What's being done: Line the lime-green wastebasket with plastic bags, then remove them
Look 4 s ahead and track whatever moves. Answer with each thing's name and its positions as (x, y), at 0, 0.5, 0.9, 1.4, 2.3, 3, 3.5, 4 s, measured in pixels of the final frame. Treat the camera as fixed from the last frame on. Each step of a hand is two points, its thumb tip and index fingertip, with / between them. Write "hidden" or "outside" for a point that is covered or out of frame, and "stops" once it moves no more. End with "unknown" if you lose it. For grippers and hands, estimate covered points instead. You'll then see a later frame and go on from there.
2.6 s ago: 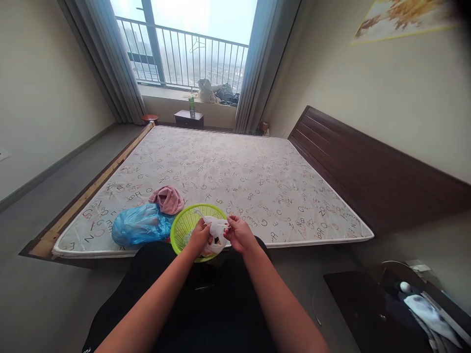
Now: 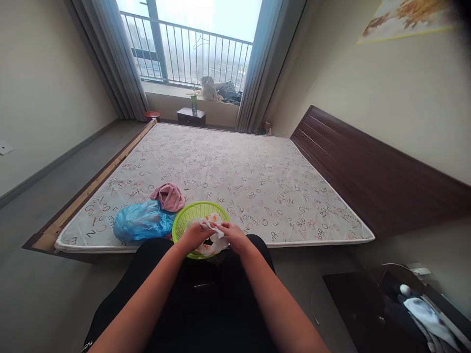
white plastic bag with orange print: (212, 237) (214, 233) (208, 233) (197, 230) (182, 204) stops
lime-green plastic basket: (200, 228) (200, 228) (200, 228) (203, 236) (209, 231) stops
left hand: (216, 230)/(219, 229) (209, 224)/(211, 227) (193, 220)/(194, 224) (175, 209)/(176, 213) (183, 221)/(181, 221) unknown
right hand: (216, 224)/(215, 228) (235, 213)/(236, 217) (249, 212)/(251, 217) (234, 228)/(233, 227) (228, 231)/(226, 228) stops

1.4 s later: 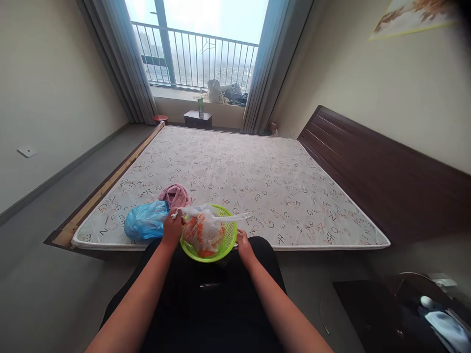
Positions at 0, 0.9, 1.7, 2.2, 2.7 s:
white plastic bag with orange print: (203, 230) (189, 204) stops
lime-green plastic basket: (209, 235) (215, 231) stops
left hand: (182, 209)/(183, 213) (189, 221)/(187, 220) unknown

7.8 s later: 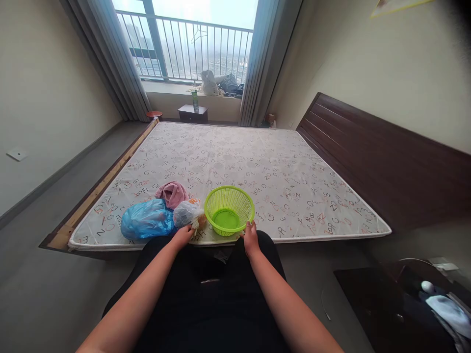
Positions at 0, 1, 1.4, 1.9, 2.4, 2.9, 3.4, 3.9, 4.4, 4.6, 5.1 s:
white plastic bag with orange print: (189, 216) (189, 216) (189, 216) (189, 217) (189, 217) (189, 217) (189, 216) (189, 220) (193, 227) (194, 227) (198, 231)

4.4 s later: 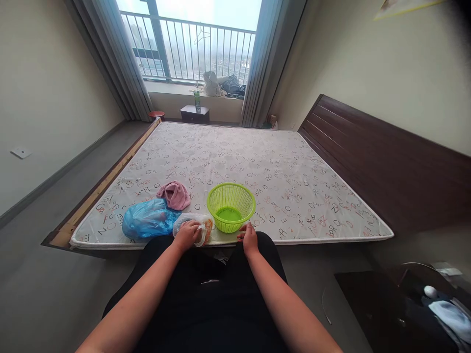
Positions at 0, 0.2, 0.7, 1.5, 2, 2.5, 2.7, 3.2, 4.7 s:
white plastic bag with orange print: (194, 227) (195, 227) (199, 231) (207, 243) (209, 249) (213, 251) (214, 252) stops
lime-green plastic basket: (231, 208) (232, 209) (236, 208) (242, 203) stops
left hand: (200, 229)/(203, 229) (201, 229)/(203, 230) (203, 232)/(206, 233) (207, 237)/(204, 244) (204, 235)/(207, 232) (209, 245)/(217, 235) (208, 245)/(216, 233) (209, 242)/(214, 236) (209, 243)/(210, 241)
right hand: (248, 222)/(243, 228) (250, 221)/(245, 227) (252, 223)/(252, 226) (226, 237)/(224, 232) (217, 247)/(217, 243) (222, 240)/(220, 238) (223, 240)/(221, 237) (221, 244)/(221, 242) (220, 245)/(221, 243)

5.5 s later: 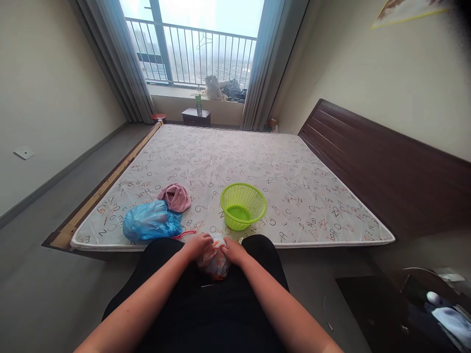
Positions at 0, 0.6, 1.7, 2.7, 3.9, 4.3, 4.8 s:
white plastic bag with orange print: (213, 258) (214, 258) (214, 259) (215, 260) (215, 249) (216, 245) (216, 245)
left hand: (211, 244)/(212, 246) (211, 249)/(214, 245) (211, 249)/(214, 245) (211, 249)/(213, 245) (210, 238)/(212, 235) (208, 234)/(212, 226) (203, 234)/(208, 228)
right hand: (221, 247)/(222, 246) (221, 247)/(222, 246) (221, 248)/(222, 246) (220, 249)/(221, 247) (229, 239)/(224, 240) (230, 238)/(224, 235) (236, 236)/(231, 232)

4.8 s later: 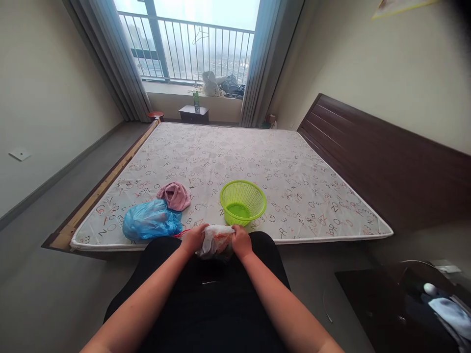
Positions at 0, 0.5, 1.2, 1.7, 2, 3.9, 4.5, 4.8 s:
left hand: (203, 231)/(208, 225) (202, 231)/(206, 225) (197, 223)/(199, 224) (201, 235)/(208, 226) (197, 226)/(199, 227) (214, 248)/(214, 247) (211, 247)/(209, 248) (210, 249)/(211, 247)
right hand: (235, 233)/(230, 229) (228, 232)/(229, 228) (238, 229)/(234, 229) (233, 232)/(229, 231) (234, 229)/(232, 231) (228, 235)/(225, 237) stops

